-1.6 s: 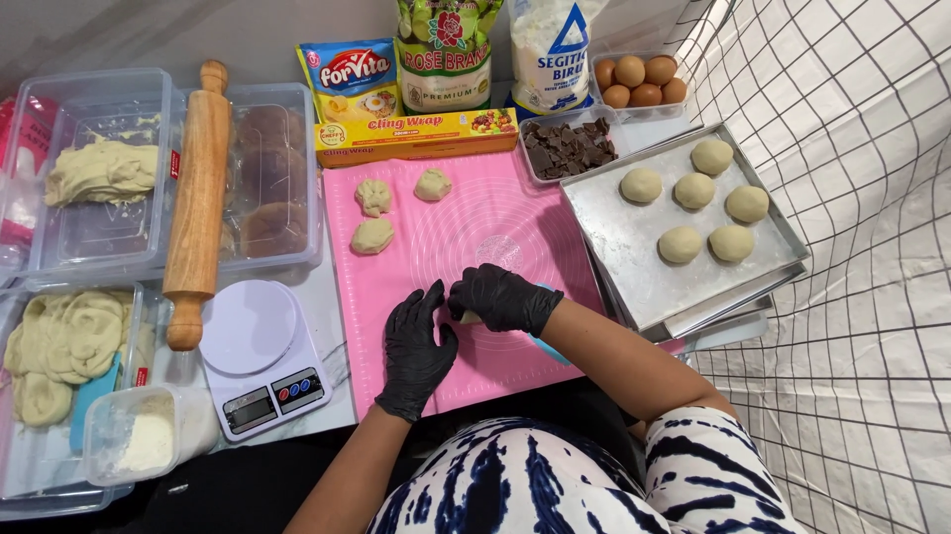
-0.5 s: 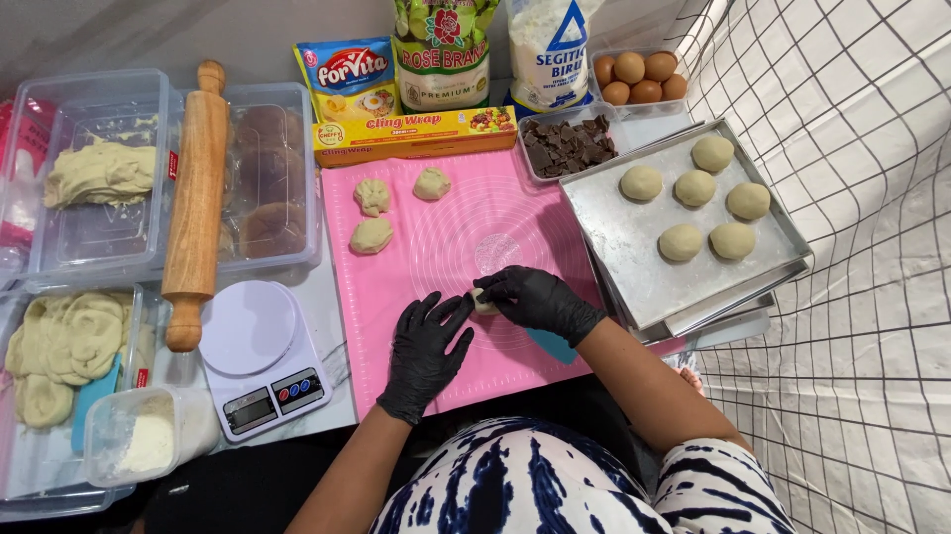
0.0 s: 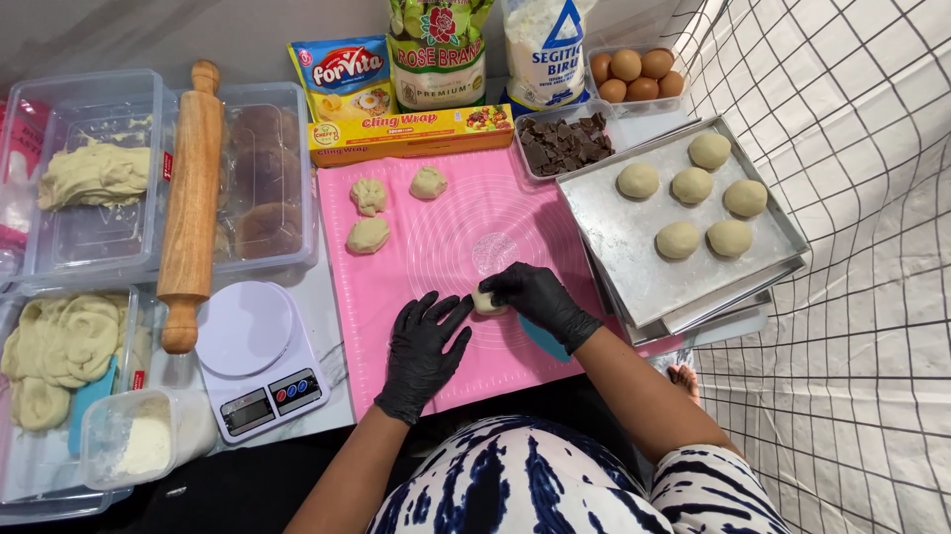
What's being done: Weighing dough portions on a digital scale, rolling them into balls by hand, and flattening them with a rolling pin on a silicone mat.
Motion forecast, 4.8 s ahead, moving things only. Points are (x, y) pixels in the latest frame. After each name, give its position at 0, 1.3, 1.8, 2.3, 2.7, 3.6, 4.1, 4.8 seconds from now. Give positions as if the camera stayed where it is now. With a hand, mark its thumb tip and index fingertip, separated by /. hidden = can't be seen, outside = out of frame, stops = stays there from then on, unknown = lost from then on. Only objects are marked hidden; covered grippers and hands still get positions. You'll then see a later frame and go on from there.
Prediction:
pale dough ball: (487, 301) (480, 300) (480, 302) (480, 304) (476, 305) (469, 311) (495, 294) (426, 358)
left hand: (467, 330)/(473, 301) (466, 329)/(465, 298) (467, 327)/(465, 297) (463, 328)/(453, 289) (462, 328)/(451, 288) (449, 318)/(438, 285) (442, 318)/(434, 286) (421, 314)/(441, 304)
right hand: (490, 303)/(487, 290) (485, 309)/(483, 295) (476, 305)/(468, 294) (495, 314)/(474, 282) (480, 310)/(473, 300) (456, 329)/(450, 300) (510, 281)/(491, 257) (428, 341)/(411, 337)

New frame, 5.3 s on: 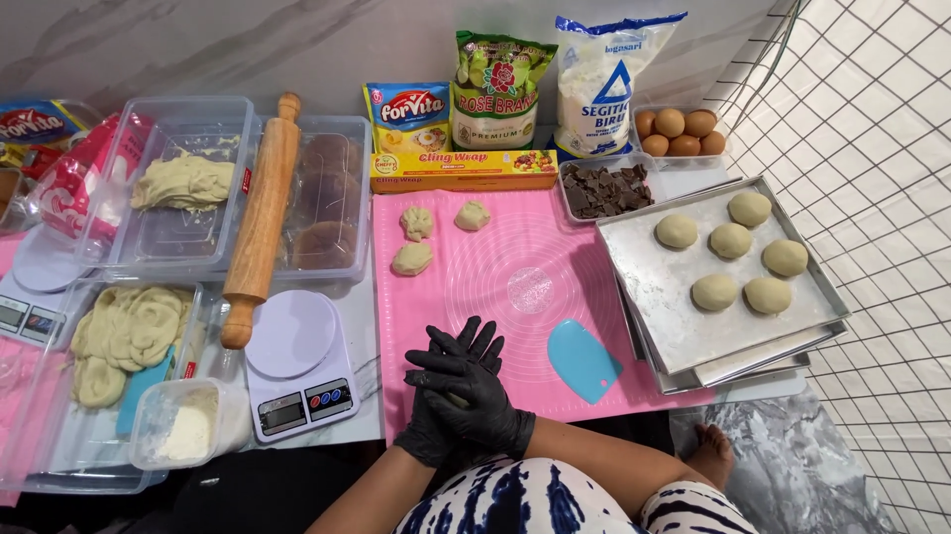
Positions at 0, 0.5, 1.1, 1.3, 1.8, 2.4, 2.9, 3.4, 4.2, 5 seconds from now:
pale dough ball: (459, 396) (460, 399) (460, 403) (469, 390) (465, 395) (469, 399) (458, 417) (462, 401) (460, 405) (441, 380)
left hand: (436, 362)/(427, 332) (433, 342)/(466, 313) (444, 377)/(495, 346) (458, 357)/(492, 330) (520, 377)/(471, 330) (441, 344)/(500, 332) (442, 388)/(448, 336) (443, 340)/(494, 319) (424, 400)/(416, 351) (388, 334)/(422, 303)
right hand: (444, 353)/(480, 329) (454, 362)/(450, 329) (450, 399)/(415, 356) (465, 378)/(436, 339) (445, 403)/(419, 338) (457, 394)/(424, 333) (455, 397)/(424, 342) (454, 395)/(424, 337) (445, 385)/(415, 340) (436, 407)/(438, 352)

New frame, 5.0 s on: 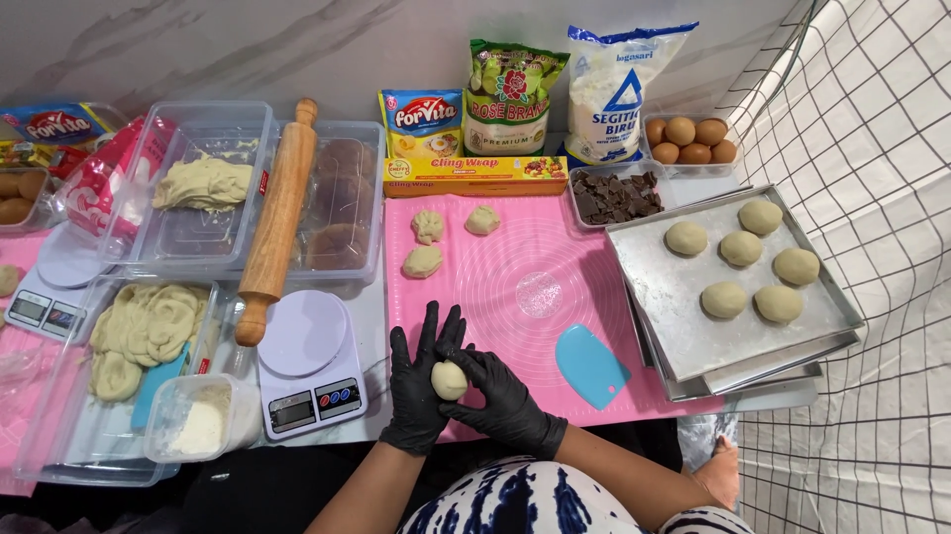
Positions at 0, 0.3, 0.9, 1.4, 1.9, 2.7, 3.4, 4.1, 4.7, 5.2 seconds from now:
pale dough ball: (449, 380) (478, 353) (463, 384) (464, 393) (471, 397) (471, 396) (461, 379) (466, 402) (459, 400) (463, 395)
left hand: (398, 333)/(431, 303) (401, 334)/(430, 300) (441, 332)/(478, 311) (450, 348)/(471, 315) (440, 343)/(499, 331) (438, 341)/(491, 332) (420, 332)/(470, 313) (451, 337)/(510, 345) (440, 335)/(505, 337) (448, 337)/(498, 337)
right hand: (443, 406)/(446, 352) (473, 364)/(462, 334) (456, 414)/(448, 339) (438, 395)/(411, 346) (472, 391)/(436, 335) (484, 359)/(460, 326) (439, 406)/(444, 354) (477, 408)/(466, 380) (468, 395)/(470, 387) (473, 377)/(462, 369)

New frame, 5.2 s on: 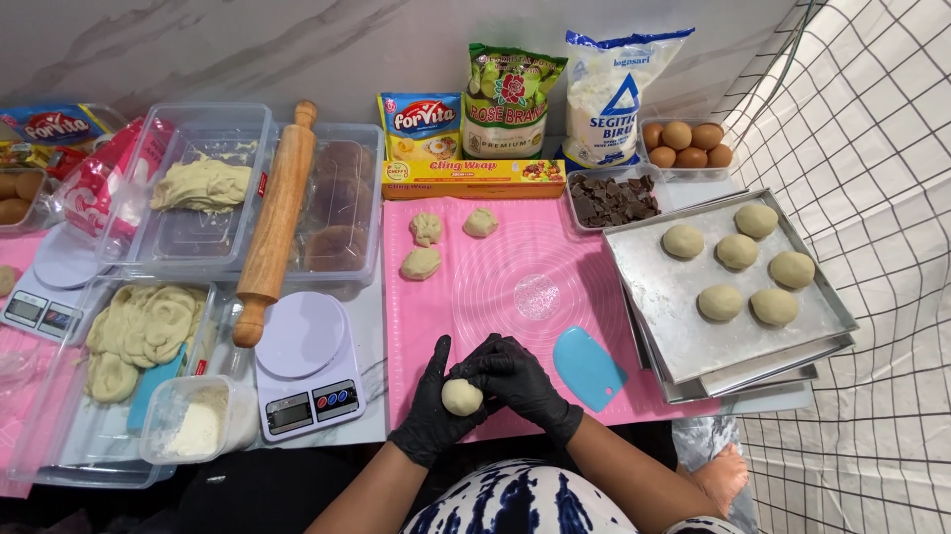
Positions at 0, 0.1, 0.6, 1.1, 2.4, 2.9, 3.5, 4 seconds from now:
pale dough ball: (462, 396) (461, 391) (453, 382) (463, 383) (468, 399) (470, 402) (486, 342) (533, 361)
left hand: (447, 339)/(497, 338) (447, 338)/(495, 336) (435, 333)/(483, 323) (438, 332)/(492, 327) (451, 341)/(502, 331) (445, 375)/(446, 349) (444, 282)/(519, 262) (510, 293)/(564, 294)
right hand: (472, 379)/(461, 370) (471, 374)/(454, 367) (454, 411)/(448, 359) (463, 406)/(452, 364) (466, 383)/(433, 334) (461, 393)/(424, 337) (679, 315)/(616, 259) (566, 314)/(536, 288)

